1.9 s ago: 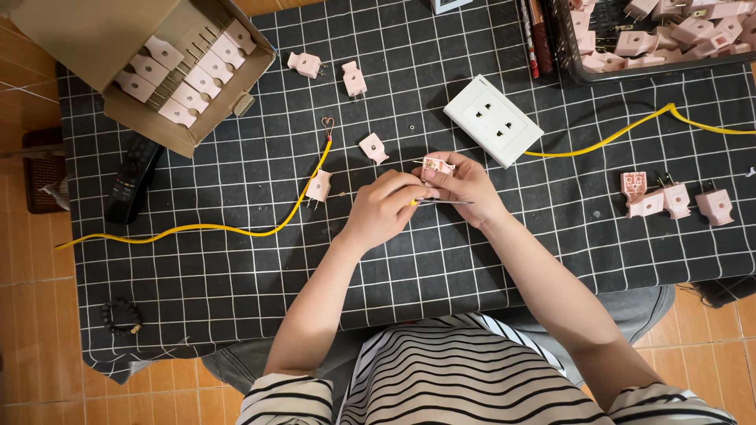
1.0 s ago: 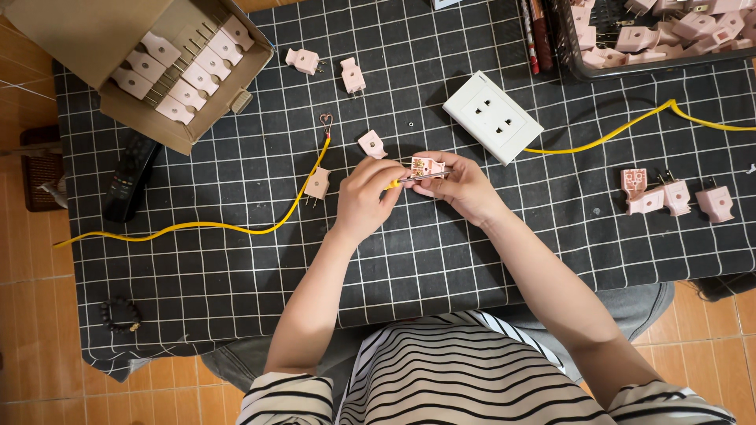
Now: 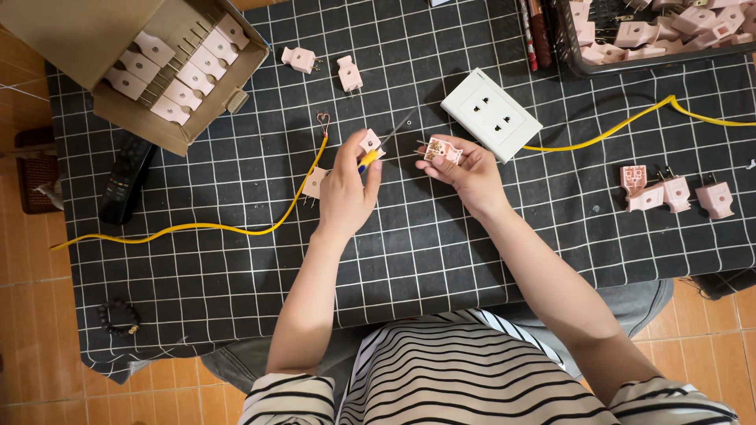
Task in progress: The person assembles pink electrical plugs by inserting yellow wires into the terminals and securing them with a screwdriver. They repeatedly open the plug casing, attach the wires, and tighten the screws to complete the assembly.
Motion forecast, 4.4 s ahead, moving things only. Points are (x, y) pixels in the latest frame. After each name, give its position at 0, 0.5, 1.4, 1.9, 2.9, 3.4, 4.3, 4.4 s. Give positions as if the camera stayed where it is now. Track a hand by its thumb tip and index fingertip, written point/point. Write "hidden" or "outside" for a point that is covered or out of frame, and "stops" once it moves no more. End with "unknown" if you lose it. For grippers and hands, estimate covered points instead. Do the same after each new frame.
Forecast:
yellow and blue screwdriver: (373, 155) (375, 179) (396, 177) (398, 176) (396, 172) stops
left hand: (378, 159)/(364, 131) (387, 178)/(383, 173) (404, 183)/(391, 177) (399, 182)/(402, 166) (397, 181)/(397, 152) (393, 182)/(405, 157) (391, 177)/(395, 147) (394, 181)/(409, 157)
right hand: (432, 157)/(431, 137) (442, 148)/(444, 129) stops

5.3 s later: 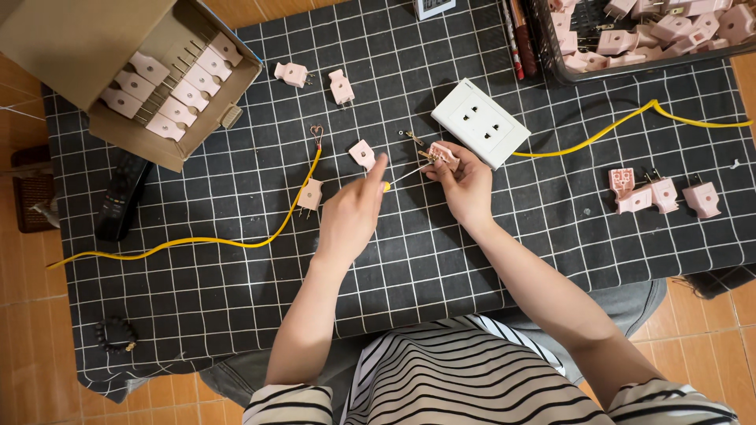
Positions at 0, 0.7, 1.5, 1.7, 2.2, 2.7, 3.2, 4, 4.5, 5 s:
yellow and blue screwdriver: (386, 187) (391, 187) (397, 219) (400, 232) stops
pink plug body: (443, 156) (440, 156) (446, 148) (457, 144) (455, 145) (419, 174) (416, 179) (418, 184) (424, 167) (422, 161)
pink plug cover: (361, 155) (361, 155) (361, 155) (361, 155) (361, 155) (361, 155) (361, 155) (361, 155) (367, 157) (414, 169)
brass plug pin: (415, 139) (415, 139) (415, 139) (415, 139) (401, 150) (385, 163) (399, 182) (399, 186) (409, 159) hidden
left hand: (379, 185)/(384, 155) (395, 193)/(402, 171) (405, 207)/(406, 189) (411, 178)/(410, 169) (406, 168)/(411, 161) (380, 173)/(381, 169) (387, 179)/(395, 177) (391, 184)/(397, 183) (376, 170)/(368, 150) (419, 185)/(411, 160)
right hand: (438, 160)/(437, 143) (436, 161)/(436, 144) (442, 151)/(442, 133) (452, 146)/(453, 130) (450, 147)/(447, 132) (412, 179)/(406, 163) (407, 187)/(400, 170) (405, 182)/(402, 173) (438, 154)/(413, 152) (431, 170)/(415, 147)

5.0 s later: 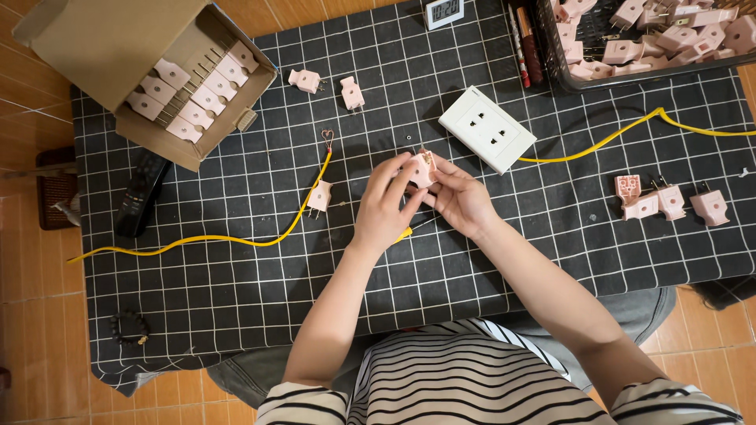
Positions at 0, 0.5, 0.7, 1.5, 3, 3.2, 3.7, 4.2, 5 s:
yellow and blue screwdriver: (406, 233) (406, 233) (406, 233) (406, 233) (406, 233) (406, 233) (403, 239) (378, 222) (391, 208)
pink plug body: (428, 165) (423, 174) (424, 172) (444, 149) (420, 168) (418, 170) (431, 162) (425, 164) (422, 168)
pink plug cover: (419, 171) (421, 172) (422, 170) (444, 149) (420, 169) (418, 171) (431, 162) (425, 165) (422, 169)
left hand: (425, 188)/(417, 164) (430, 189)/(424, 167) (429, 189)/(425, 168) (362, 171)/(360, 160) (414, 177)/(418, 169) (415, 181)/(416, 173) (391, 256)/(403, 229) (383, 231)/(379, 213) (396, 214)/(390, 205)
right hand: (436, 174)/(421, 152) (430, 176)/(416, 157) (424, 179)/(417, 157) (443, 156)/(438, 154) (419, 182)/(417, 167) (416, 185)/(415, 171) (429, 170)/(426, 167) (425, 175)/(424, 169) (419, 181)/(421, 174)

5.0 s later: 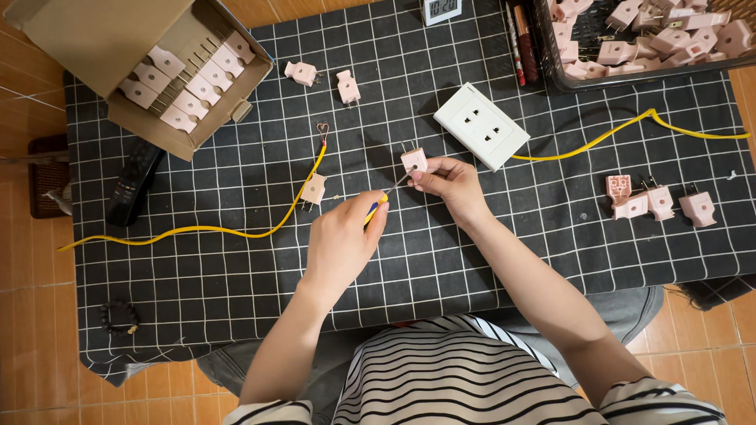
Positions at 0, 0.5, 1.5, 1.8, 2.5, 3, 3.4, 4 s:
yellow and blue screwdriver: (382, 199) (382, 190) (394, 173) (406, 177) (407, 174) (407, 172) (405, 174) (402, 175)
left hand: (386, 206)/(381, 197) (397, 190)/(387, 195) (410, 170)/(415, 143) (429, 185)/(426, 167) (408, 168)/(413, 130) (423, 181)/(430, 169) (401, 171)/(422, 150) (413, 183)/(421, 172)

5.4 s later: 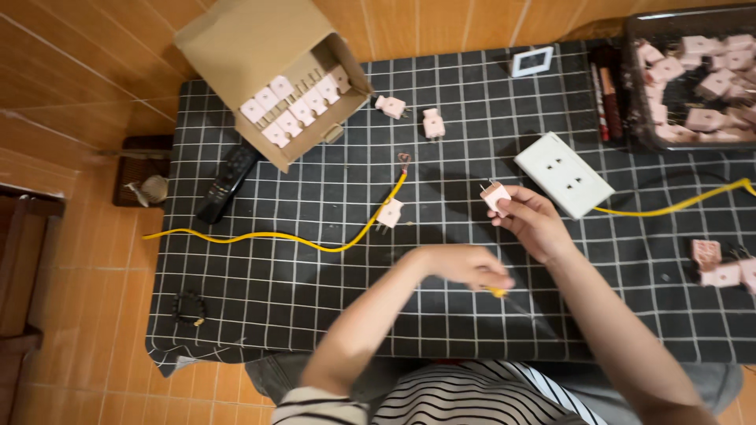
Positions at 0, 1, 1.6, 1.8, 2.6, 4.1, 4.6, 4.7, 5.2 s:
yellow and blue screwdriver: (497, 292) (519, 307) (519, 305) (519, 302) (522, 295) (476, 234) stops
pink plug body: (496, 198) (318, 95) hidden hidden (310, 93) stops
pink plug cover: (497, 199) (318, 95) hidden hidden (310, 93) stops
pink two-pin plug: (432, 123) (432, 123) (432, 123) (432, 123) (447, 140) (531, 209) (524, 196) stops
left hand: (513, 286)/(507, 296) (526, 297)/(523, 322) (529, 292)/(534, 322) (529, 289)/(531, 315) (532, 285)/(536, 299) (481, 238)/(477, 225) (473, 235)/(475, 227) (477, 237)/(476, 227) (477, 236)/(470, 228)
right hand: (501, 201)/(492, 191) (321, 98)/(324, 92) (322, 85)/(330, 93) (315, 97)/(318, 95) (441, 158)/(438, 130) (511, 220)/(520, 199) (541, 199)/(520, 185) stops

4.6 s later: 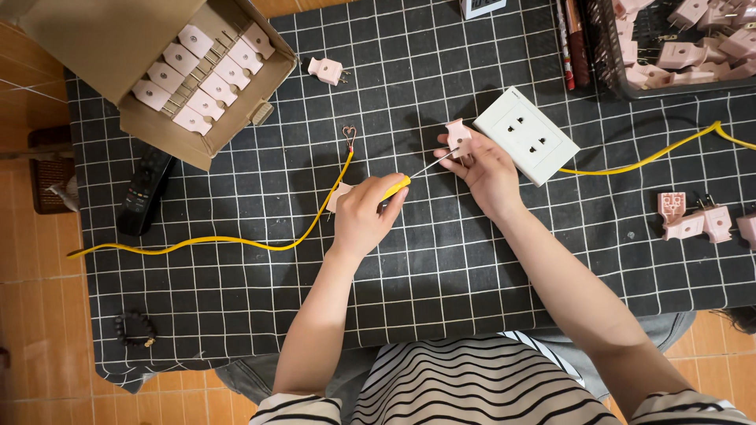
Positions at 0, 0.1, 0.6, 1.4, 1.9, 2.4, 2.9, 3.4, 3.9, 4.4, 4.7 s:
yellow and blue screwdriver: (402, 183) (403, 183) (404, 184) (387, 172) (383, 178) stops
pink two-pin plug: (458, 137) (458, 137) (455, 139) (449, 144) (448, 152) stops
left hand: (404, 189)/(404, 179) (407, 190)/(405, 179) (408, 189)/(400, 181) (382, 181)/(384, 163) (382, 180)/(381, 159) (381, 186)/(382, 164) (378, 185)/(380, 164) (377, 186)/(380, 159) (374, 187)/(382, 169) (371, 178)/(379, 171) (378, 184)/(379, 161)
right hand: (475, 139)/(454, 124) (478, 137)/(453, 124) (472, 141)/(451, 124) (454, 153)/(448, 130) (445, 167)/(446, 136) stops

